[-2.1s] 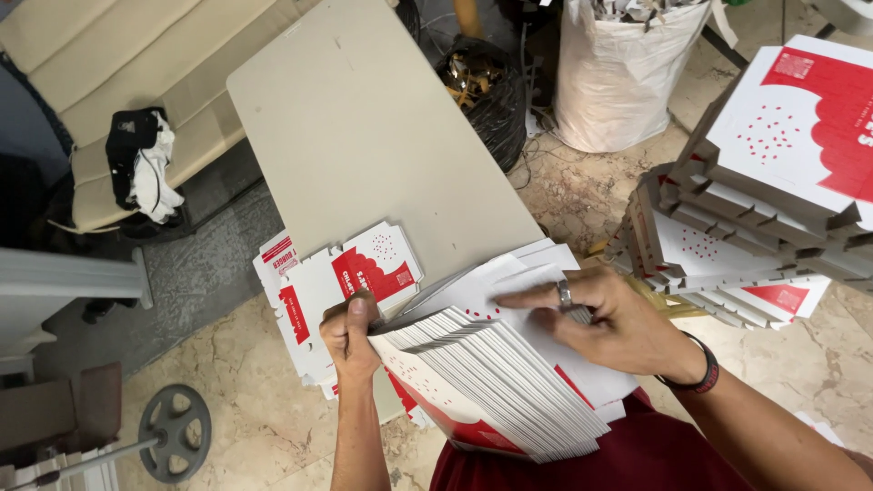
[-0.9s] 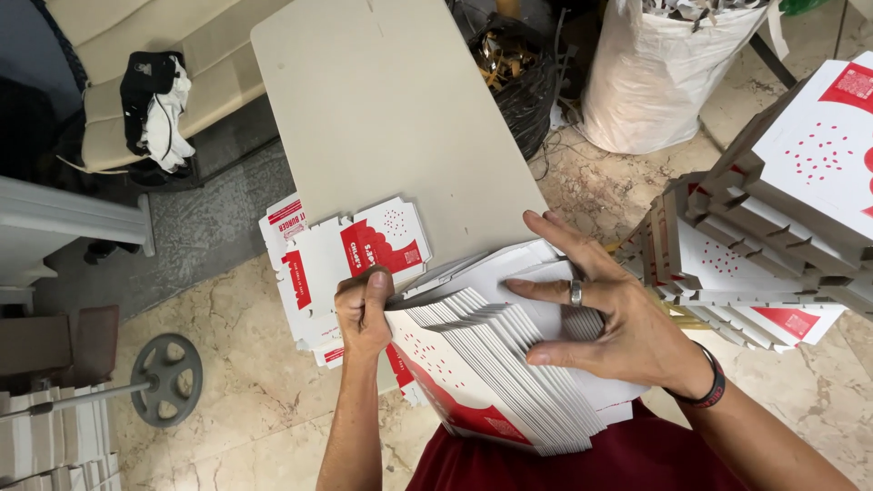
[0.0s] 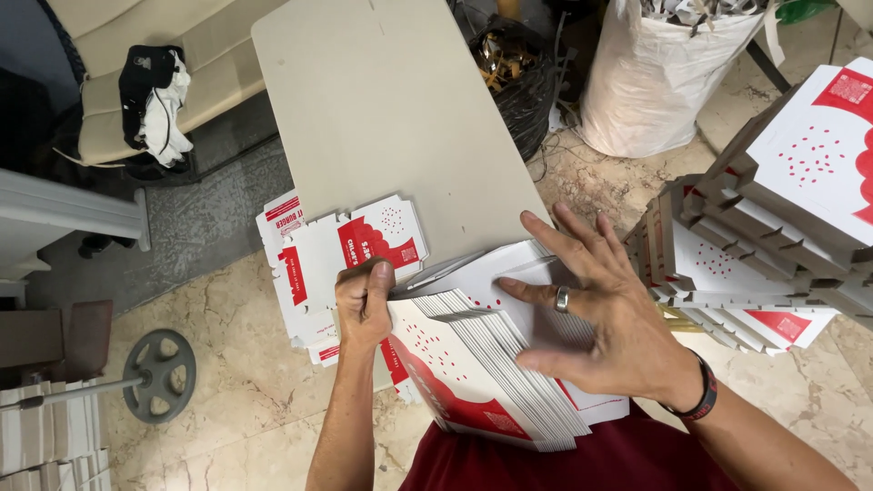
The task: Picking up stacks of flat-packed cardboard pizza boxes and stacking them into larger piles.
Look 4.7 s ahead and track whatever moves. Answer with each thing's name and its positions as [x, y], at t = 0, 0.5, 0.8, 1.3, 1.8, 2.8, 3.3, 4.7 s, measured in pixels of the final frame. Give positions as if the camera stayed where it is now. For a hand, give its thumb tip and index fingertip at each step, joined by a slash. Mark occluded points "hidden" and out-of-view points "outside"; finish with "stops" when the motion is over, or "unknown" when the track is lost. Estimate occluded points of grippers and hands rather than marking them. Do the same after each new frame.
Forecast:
stack of red and white Chloe's box flats: [498, 349] [497, 342] [483, 342] [459, 346] [438, 347] [441, 360] [414, 371] [462, 324]
left hand: [384, 266]/[373, 302] [385, 257]/[374, 294] [374, 259]/[361, 295] [372, 259]/[359, 296] [364, 259]/[351, 296] [356, 273]/[352, 310] [346, 376]/[350, 306] [344, 302]/[327, 308]
right hand: [523, 348]/[502, 288] [519, 343]/[504, 280] [508, 308]/[485, 270] [481, 353]/[466, 293] [467, 357]/[452, 289] [464, 332]/[449, 257] [431, 342]/[438, 319] [566, 241]/[596, 246]

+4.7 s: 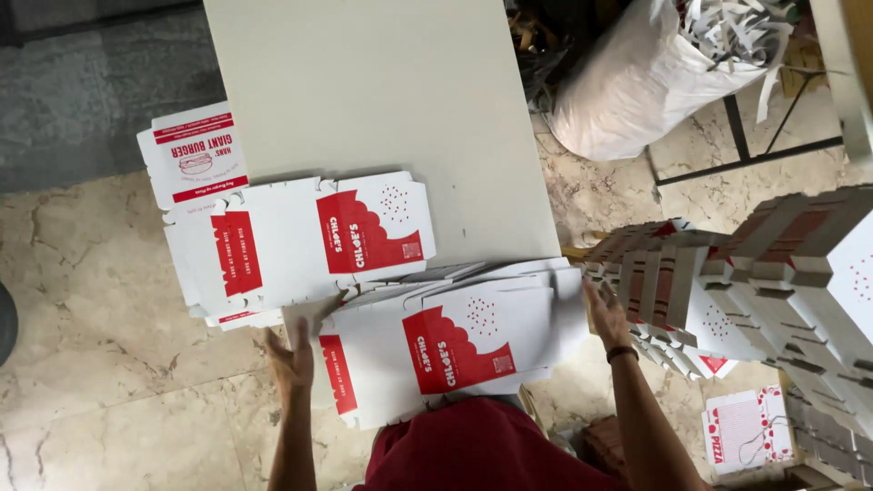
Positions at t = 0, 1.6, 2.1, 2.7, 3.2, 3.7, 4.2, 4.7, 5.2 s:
stack of red and white Chloe's box flats: [443, 344] [525, 353] [532, 352] [510, 346] [514, 334] [522, 352] [513, 359] [513, 353] [510, 341]
left hand: [311, 316]/[279, 314] [457, 359]/[427, 339] [444, 344]/[422, 314] [432, 377]/[401, 335] [445, 377]/[392, 338] [447, 391]/[441, 369] [443, 396]/[372, 357] [442, 385]/[378, 345] [431, 376]/[382, 338]
right hand: [581, 280]/[596, 281] [591, 328]/[584, 319] [605, 335]/[615, 323] [588, 347]/[616, 281] [595, 343]/[622, 292] [594, 343]/[608, 295] [596, 341]/[635, 298] [596, 340]/[632, 296] [591, 336]/[619, 291]

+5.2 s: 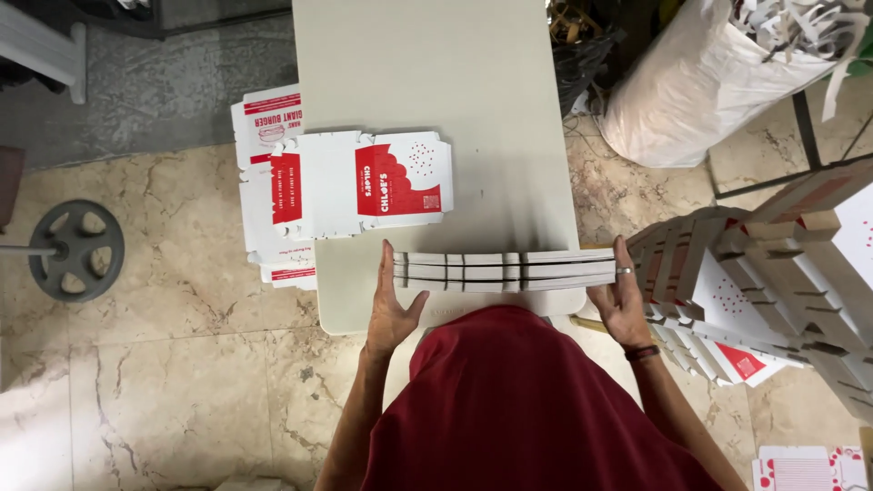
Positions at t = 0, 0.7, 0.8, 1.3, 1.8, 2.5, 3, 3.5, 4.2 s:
stack of red and white Chloe's box flats: [503, 270] [509, 277] [508, 282] [513, 274] [530, 278] [514, 256] outside outside outside
left hand: [426, 290]/[385, 242] [430, 294]/[383, 249] [434, 293]/[387, 249] [425, 286]/[384, 242] [470, 317]/[454, 244] [416, 257]/[403, 230] [608, 165]/[562, 179] outside outside
right hand: [589, 283]/[622, 239] [599, 277]/[625, 240] [595, 281]/[624, 241] [590, 282]/[620, 237] [594, 290]/[622, 244] [590, 269]/[618, 240] outside outside outside

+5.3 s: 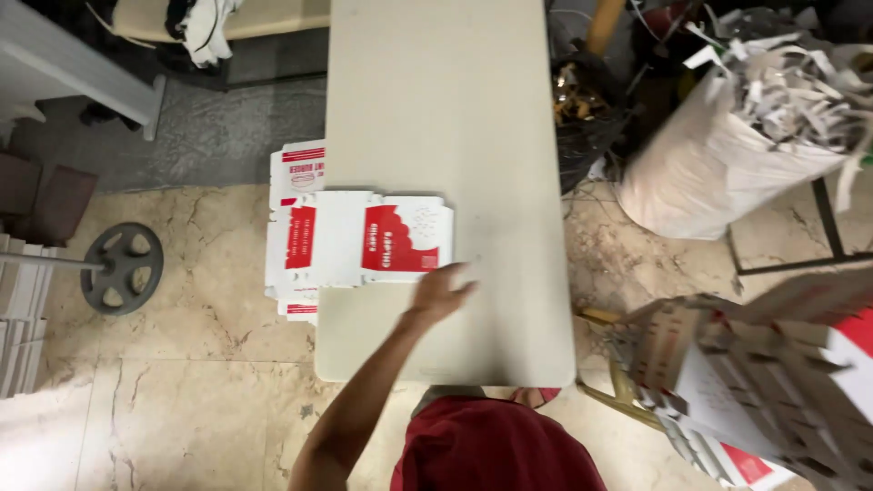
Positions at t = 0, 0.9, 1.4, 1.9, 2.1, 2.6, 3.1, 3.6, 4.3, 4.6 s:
stack of red and white Chloe's box flats: [368, 239] [312, 203] [341, 265] [367, 235] [454, 293] [459, 308] [444, 312] [424, 312] [370, 381] [383, 398]
left hand: [474, 279]/[465, 264] [307, 234]/[297, 231] [354, 215]/[358, 203] unknown
right hand: [676, 385]/[698, 386] [428, 230]/[461, 212] [371, 214]/[384, 218] [436, 245]/[463, 249] [532, 315]/[558, 332] [536, 341]/[551, 317] [544, 342]/[573, 317] [560, 284]/[611, 264] [419, 278]/[457, 293] [362, 291]/[418, 291]

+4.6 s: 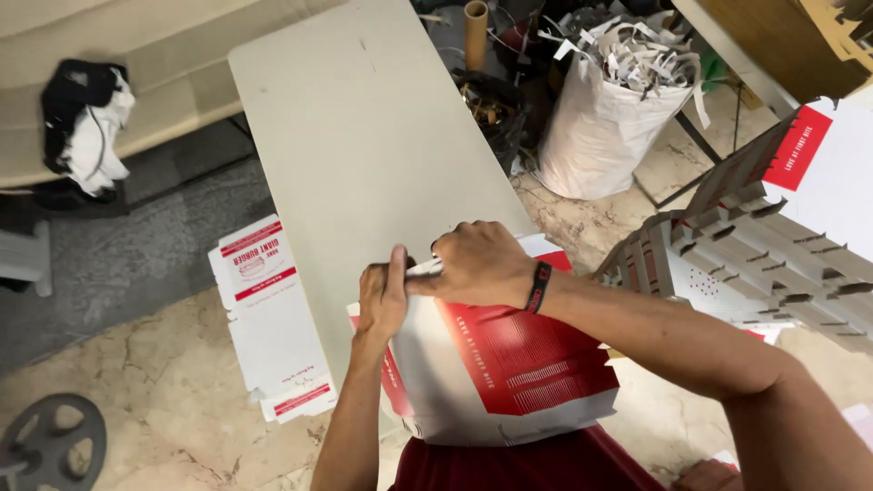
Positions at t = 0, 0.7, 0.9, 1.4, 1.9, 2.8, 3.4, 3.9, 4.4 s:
stack of red and white Chloe's box flats: [488, 352] [519, 356] [517, 352] [521, 332] [519, 327] [531, 318] [555, 311] [539, 325] [518, 343]
left hand: [396, 250]/[416, 275] [379, 260]/[406, 301] [378, 251]/[399, 295] [377, 252]/[401, 289] [367, 255]/[392, 290] [387, 247]/[407, 288] [406, 250]/[409, 289] [400, 253]/[401, 295] [387, 265]/[382, 304]
right hand: [408, 290]/[453, 275] [576, 353]/[555, 342] [568, 340]/[550, 337] [589, 294]/[557, 281] [578, 282]/[544, 267] [561, 298]/[543, 265] [599, 254]/[565, 223] [564, 317]/[547, 246] [547, 300]/[522, 267]

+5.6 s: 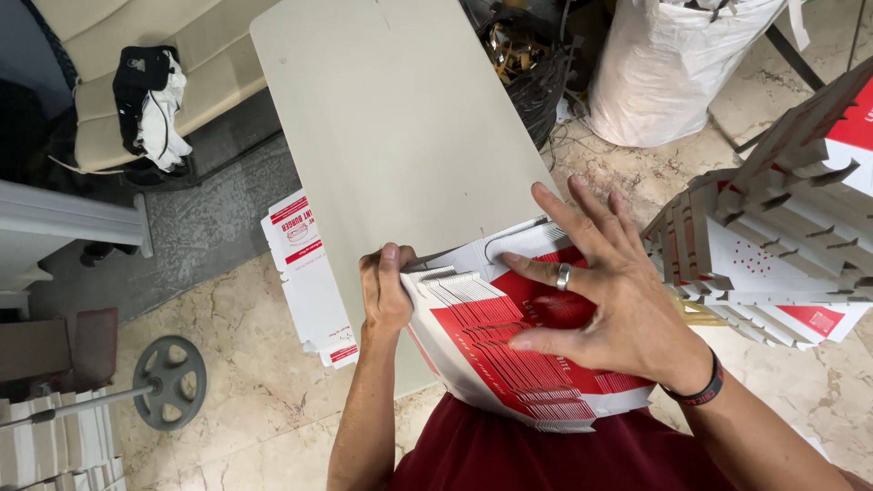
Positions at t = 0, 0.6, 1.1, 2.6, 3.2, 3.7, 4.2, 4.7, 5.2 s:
stack of red and white Chloe's box flats: [521, 330] [473, 362] [467, 367] [471, 365] [490, 361] [503, 356] [478, 368] [477, 373] [483, 369]
left hand: [397, 257]/[394, 253] [363, 268]/[362, 301] [360, 276]/[363, 308] [357, 279]/[366, 315] [369, 280]/[372, 315] [388, 272]/[395, 304] [375, 282]/[392, 310] [373, 287]/[389, 315] [390, 280]/[404, 307]
right hand: [514, 340]/[505, 265] [473, 342]/[457, 296] [454, 375]/[447, 311] [457, 380]/[447, 317] [477, 371]/[461, 314] [498, 323]/[466, 300] [470, 375]/[458, 319] [470, 364]/[456, 322] [469, 390]/[456, 325]

